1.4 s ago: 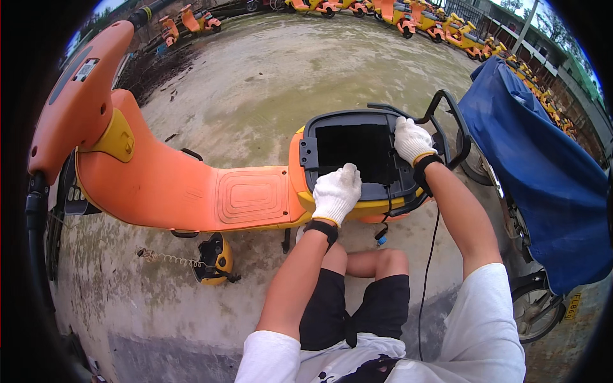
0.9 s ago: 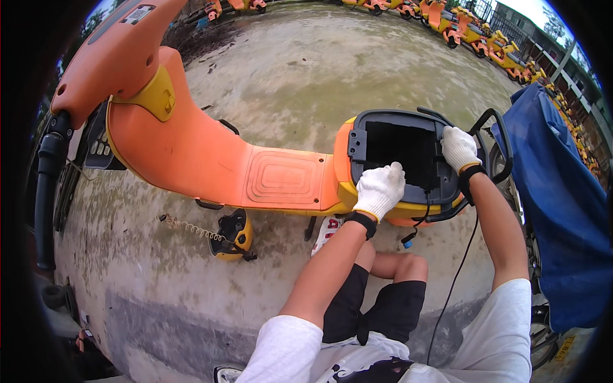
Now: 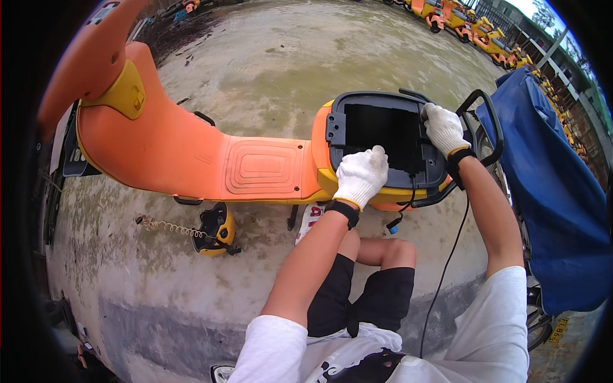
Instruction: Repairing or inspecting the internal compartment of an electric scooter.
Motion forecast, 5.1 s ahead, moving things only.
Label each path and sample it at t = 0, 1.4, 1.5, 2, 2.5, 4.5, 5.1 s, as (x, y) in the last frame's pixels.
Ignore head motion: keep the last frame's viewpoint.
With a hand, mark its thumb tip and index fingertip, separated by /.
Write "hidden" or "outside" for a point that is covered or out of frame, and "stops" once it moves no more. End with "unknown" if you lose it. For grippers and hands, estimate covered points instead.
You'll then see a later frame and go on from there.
left hand: (384, 158)/(378, 156) (373, 155)/(366, 151) (372, 153)/(365, 149) (377, 159)/(371, 155) (386, 158)/(378, 160) (367, 159)/(377, 146) (376, 160)/(369, 163)
right hand: (431, 120)/(430, 117) (417, 130)/(418, 125) (421, 127)/(420, 123) (425, 123)/(424, 122) (430, 123)/(431, 124) (433, 211)/(430, 209) (432, 162)/(429, 159)

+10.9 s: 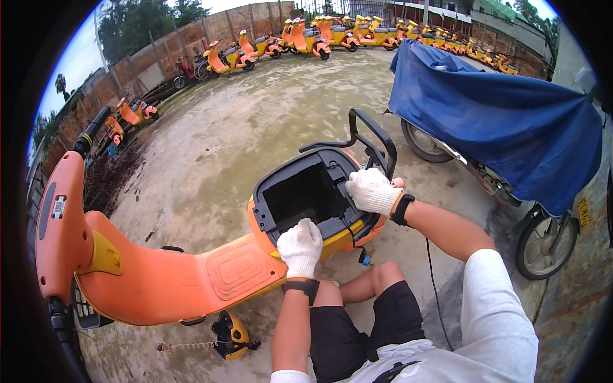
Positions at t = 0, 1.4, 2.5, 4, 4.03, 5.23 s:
left hand: (311, 223)/(308, 224) (308, 222)/(305, 222) (306, 223)/(303, 223) (295, 359)/(288, 355) (294, 377)/(289, 374) outside
right hand: (360, 195)/(359, 193) (361, 195)/(361, 193) (356, 196)/(353, 195) (356, 174)/(358, 168) (359, 172)/(360, 166) (367, 169)/(367, 156)

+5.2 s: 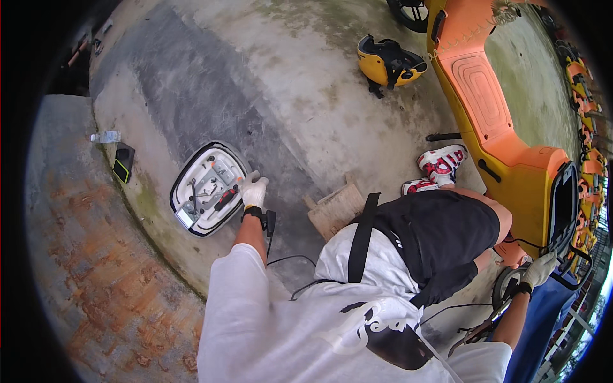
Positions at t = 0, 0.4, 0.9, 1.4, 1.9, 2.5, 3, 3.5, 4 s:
metal socket wrench: hidden (250, 175) (274, 159) hidden hidden (539, 262) (544, 281) (565, 278) (560, 266)
white tool tray with black rim: (210, 189) (282, 168) (336, 164) (336, 164) (336, 164) hidden hidden hidden hidden
left hand: (271, 176)/(265, 169) (322, 173)/(319, 167) (291, 162)/(288, 164) (254, 165)/(246, 161) (258, 148)/(249, 147) (529, 240)/(525, 239) (546, 252)/(541, 249) (549, 210)/(540, 198) (550, 208)/(541, 198)
right hand: (554, 257)/(557, 255) (552, 257)/(555, 255) (550, 259)/(554, 256) (545, 257)/(554, 259) (534, 264)/(545, 272) (521, 266)/(517, 245) (524, 281)/(515, 270) (550, 276)/(537, 271) (548, 263)/(531, 266)

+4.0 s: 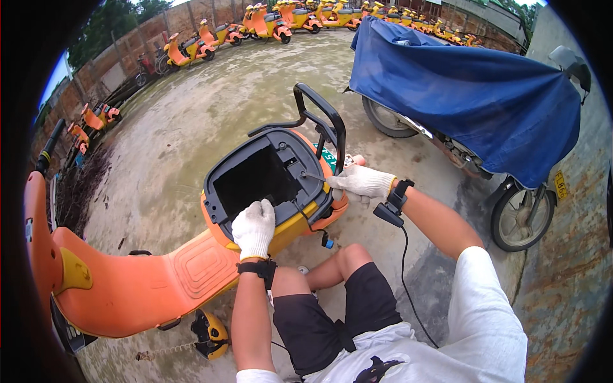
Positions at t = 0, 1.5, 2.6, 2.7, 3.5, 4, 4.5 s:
metal socket wrench: (319, 177) (292, 192) (322, 175) (321, 175) (294, 192) (314, 168) (305, 167)
right hand: (328, 178)/(341, 197) (279, 198)/(270, 204) (333, 176)/(339, 190) (332, 175)/(338, 190) (285, 195)/(276, 198) (313, 172)/(310, 174) (310, 175)/(308, 174)

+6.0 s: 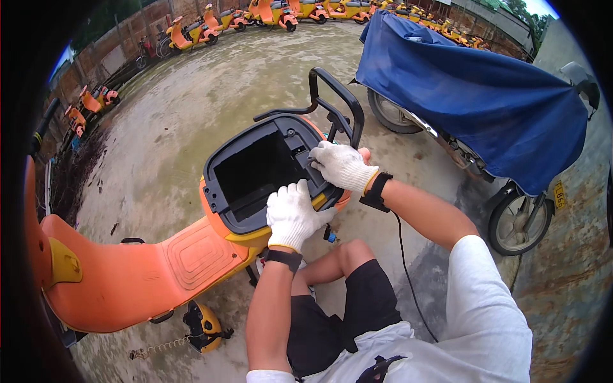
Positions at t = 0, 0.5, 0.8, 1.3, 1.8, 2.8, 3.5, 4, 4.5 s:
metal socket wrench: (317, 161) (336, 165) (350, 176) (350, 185) (344, 180) (345, 178) (345, 177) hidden hidden
small metal bolt: hidden (323, 163) (333, 165) (330, 174) (329, 170) (331, 168) (332, 167) hidden hidden
left hand: (332, 213)/(303, 185) (332, 219)/(303, 186) (333, 220)/(305, 185) (323, 210)/(304, 186) (337, 214)/(310, 180) (327, 197)/(299, 185) (324, 195)/(299, 190) (326, 193)/(300, 197) (326, 193)/(300, 196)
right hand: (316, 166)/(318, 161) (331, 164)/(329, 157) (341, 171)/(337, 158) (339, 180)/(336, 165) (337, 176)/(335, 162) (342, 176)/(339, 164) (345, 174)/(338, 160) (318, 169)/(316, 165) (318, 168)/(317, 166)

